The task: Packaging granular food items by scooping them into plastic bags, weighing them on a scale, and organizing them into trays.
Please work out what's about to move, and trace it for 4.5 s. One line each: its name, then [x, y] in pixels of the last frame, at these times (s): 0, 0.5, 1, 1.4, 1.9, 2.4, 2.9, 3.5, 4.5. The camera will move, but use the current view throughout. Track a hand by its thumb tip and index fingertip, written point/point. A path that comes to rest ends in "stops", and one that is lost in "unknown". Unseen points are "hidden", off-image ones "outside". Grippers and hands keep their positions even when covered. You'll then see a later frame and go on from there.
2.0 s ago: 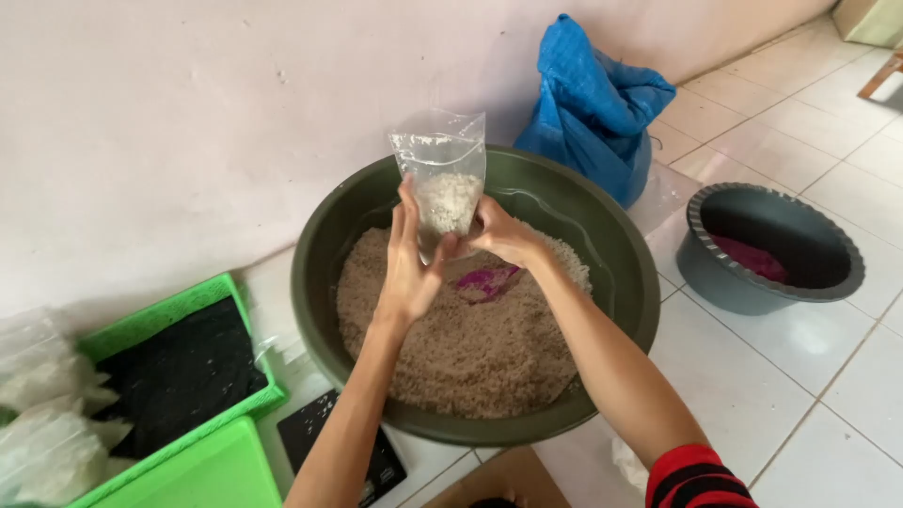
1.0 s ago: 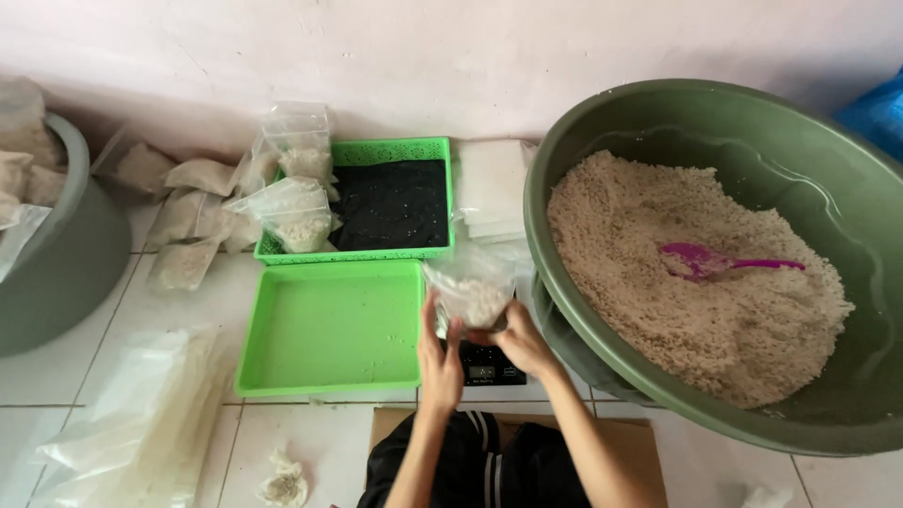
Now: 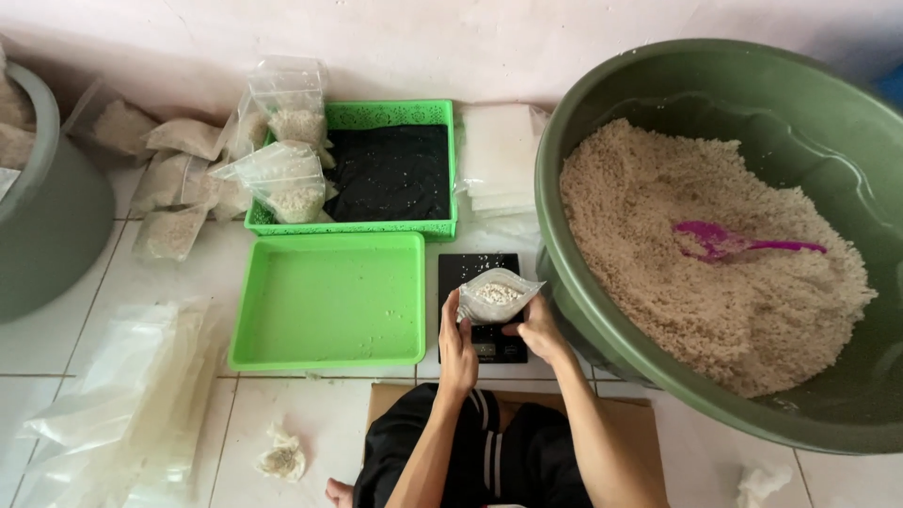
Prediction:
clear zip bag filled with grains: [497, 296] [498, 293] [498, 294] [491, 291] [496, 285] [501, 236] [592, 201] [607, 203] [726, 149]
left hand: [465, 319]/[459, 290] [455, 318]/[451, 290] [457, 319]/[452, 292] [495, 327]/[448, 283] [515, 318]/[459, 276] [523, 284]/[467, 206] [860, 263]/[717, 109] [872, 242]/[770, 106] [781, 265]/[813, 29]
right hand: [504, 338]/[513, 290] [513, 335]/[520, 288] [512, 333]/[523, 283] [519, 326]/[519, 287] [487, 316]/[497, 289] [496, 292]/[474, 298] [539, 259]/[542, 227] [558, 234]/[575, 218] [621, 247]/[651, 206]

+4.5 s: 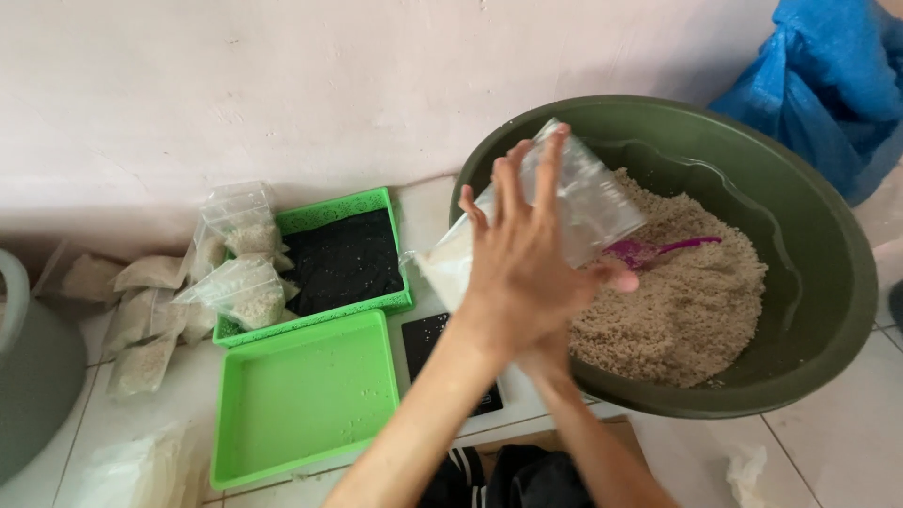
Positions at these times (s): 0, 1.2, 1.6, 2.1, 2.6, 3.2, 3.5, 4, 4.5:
clear zip bag filled with grains: [557, 205] [587, 192] [592, 194] [595, 199] [596, 197] [595, 193] [594, 193] [593, 180] [600, 192]
magenta plastic spoon: [653, 251] [633, 256] [638, 248] [693, 169] [669, 159] [672, 153] [664, 160] [637, 230] [635, 258]
left hand: [627, 288]/[557, 120] [590, 225]/[563, 170] [590, 229]/[568, 170] [591, 236]/[570, 173] [593, 230]/[566, 181] [592, 224]/[566, 177] [591, 223]/[568, 180] [599, 207]/[572, 162] [624, 205]/[587, 153]
right hand: [515, 298]/[531, 258] [651, 248]/[673, 254] [661, 242]/[661, 244] [744, 175]/[739, 187] [710, 162]/[708, 167] [716, 162]/[711, 169] [684, 162]/[700, 167] [664, 236]/[665, 229] [584, 273]/[581, 207]

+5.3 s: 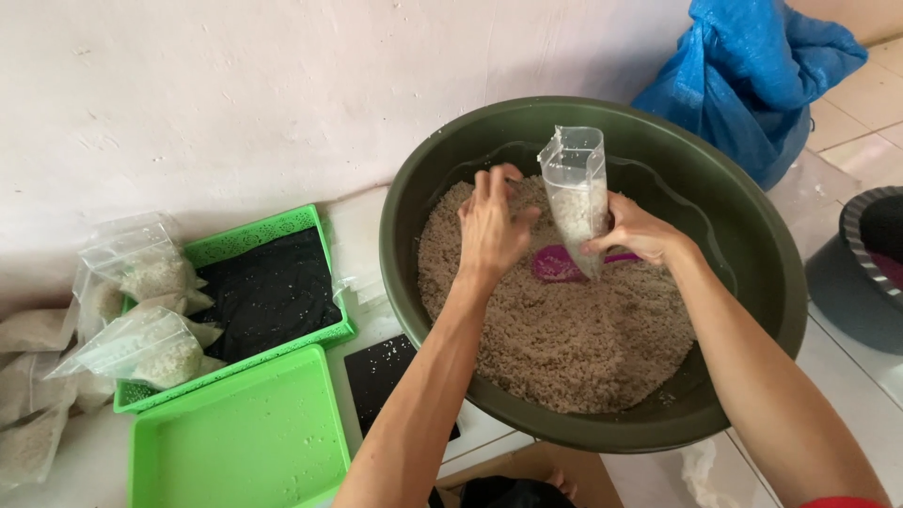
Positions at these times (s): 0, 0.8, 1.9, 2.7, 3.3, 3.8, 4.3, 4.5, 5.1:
clear zip bag filled with grains: [576, 198] [573, 202] [590, 189] [604, 175] [373, 348] [376, 383] stops
left hand: [536, 209]/[517, 177] [536, 221]/[530, 176] [536, 240]/[520, 267] [538, 237]/[514, 219] outside/[299, 414] [360, 434]/[344, 400] [359, 426]/[346, 394] [361, 426]/[348, 395] [353, 429]/[349, 399]
right hand: [579, 255]/[572, 202] [570, 254]/[572, 198] [575, 242]/[588, 181] [585, 246]/[589, 180] [336, 484]/[330, 377] [365, 433]/[378, 380] [379, 439]/[380, 368] [412, 410]/[395, 362] [417, 403]/[395, 365]

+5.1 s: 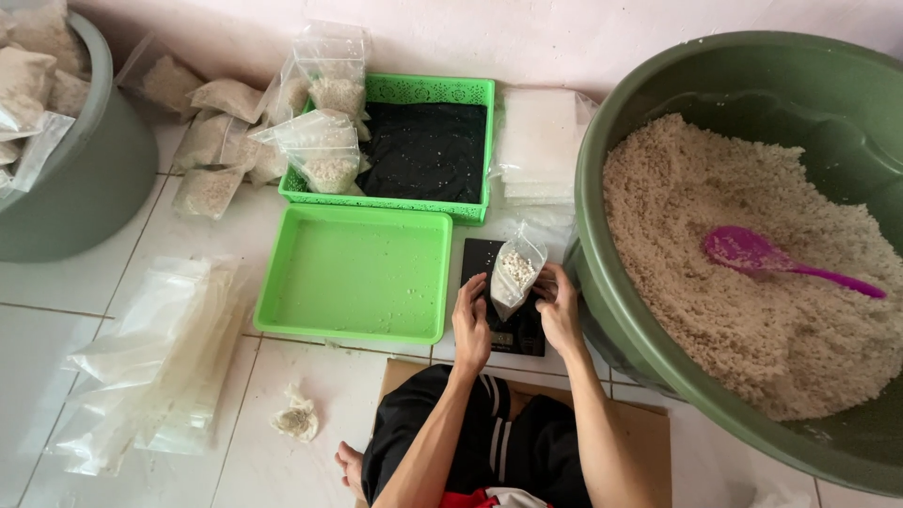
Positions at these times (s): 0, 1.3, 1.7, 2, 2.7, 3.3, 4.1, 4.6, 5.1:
clear zip bag filled with grains: [515, 275] [518, 286] [518, 291] [521, 291] [516, 295] [519, 294] [525, 298] [527, 303] [524, 306]
left hand: [479, 300]/[486, 274] [496, 283]/[491, 276] [494, 276]/[493, 274] [513, 288]/[502, 273] [500, 275]/[498, 271] [496, 269]/[505, 267] [504, 276]/[516, 268] [505, 277]/[519, 275] [525, 284]/[518, 284]
right hand: [538, 307]/[534, 265] [534, 283]/[546, 268] [544, 282]/[552, 279] [554, 279]/[554, 280] [538, 279]/[544, 284] [543, 283]/[543, 287] [529, 280]/[536, 292] [528, 281]/[530, 292] [543, 281]/[532, 297]

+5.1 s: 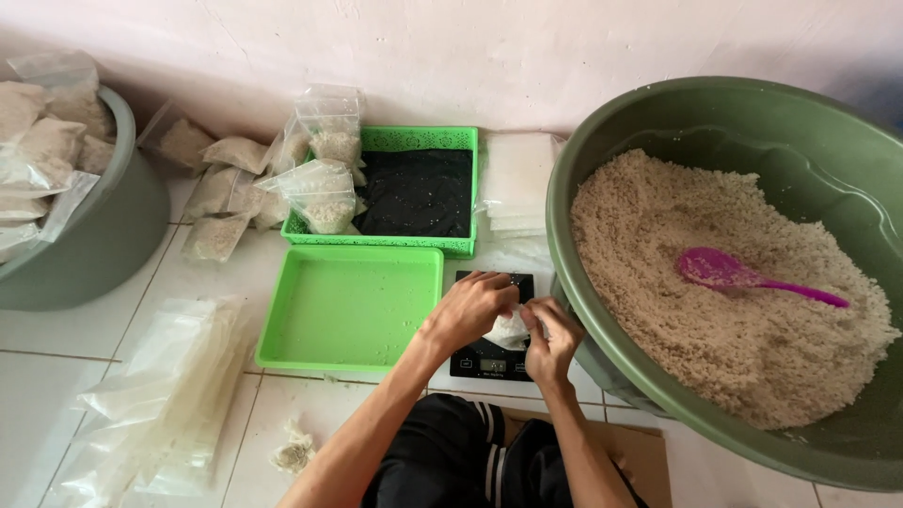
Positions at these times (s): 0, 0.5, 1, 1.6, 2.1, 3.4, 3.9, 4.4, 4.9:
clear zip bag filled with grains: [509, 327] [506, 326] [513, 322] [492, 299] [402, 149] [382, 141] stops
left hand: [510, 308]/[504, 308] [507, 303]/[501, 307] [501, 304]/[502, 300] [472, 272]/[475, 275] [378, 127]/[392, 117] [522, 243]/[513, 204] [512, 195]/[514, 212] [519, 230]/[512, 192] [514, 210]/[503, 187]
right hand: [523, 302]/[515, 318] [524, 302]/[514, 301] [678, 253]/[644, 241] [541, 283]/[503, 219] [543, 292]/[521, 240] [537, 281]/[517, 234] [532, 281]/[515, 232] [533, 277]/[515, 231] [538, 276]/[519, 233]

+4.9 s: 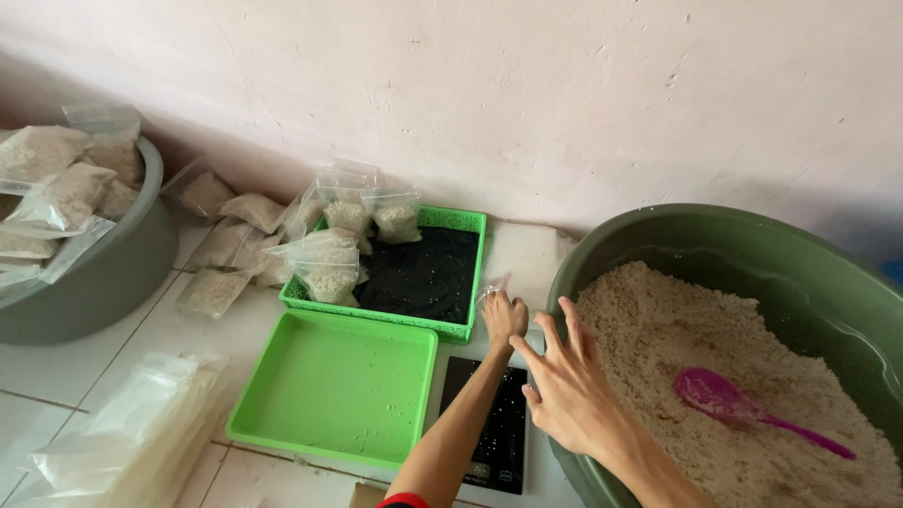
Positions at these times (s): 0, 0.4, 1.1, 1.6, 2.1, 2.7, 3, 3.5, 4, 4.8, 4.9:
magenta plastic spoon: [748, 409] [748, 409] [748, 409] [748, 409] [748, 409] [748, 409] [748, 409] [748, 409] [748, 409] [748, 398] [757, 379]
empty clear zip bag: [519, 265] [511, 279] [437, 299] [753, 225] [833, 293] [817, 295] [815, 296] [805, 298] [800, 302] [779, 269] [778, 270]
left hand: [515, 302]/[506, 277] [506, 331]/[490, 313] [410, 340]/[394, 319] [650, 254]/[635, 220] [831, 369]/[816, 230] [803, 360]/[790, 241] [798, 353]/[796, 251] [789, 365]/[807, 245] [773, 349]/[831, 271] [763, 306]/[765, 231] [763, 309]/[772, 231]
right hand: [534, 386]/[518, 339] [535, 385]/[516, 337] [521, 364]/[513, 325] [815, 268]/[820, 253] [817, 324]/[821, 311] [831, 307]/[826, 298] [829, 312]/[829, 295] [803, 325]/[807, 290] [787, 305]/[806, 299] [759, 389]/[789, 417] [768, 364]/[803, 383]

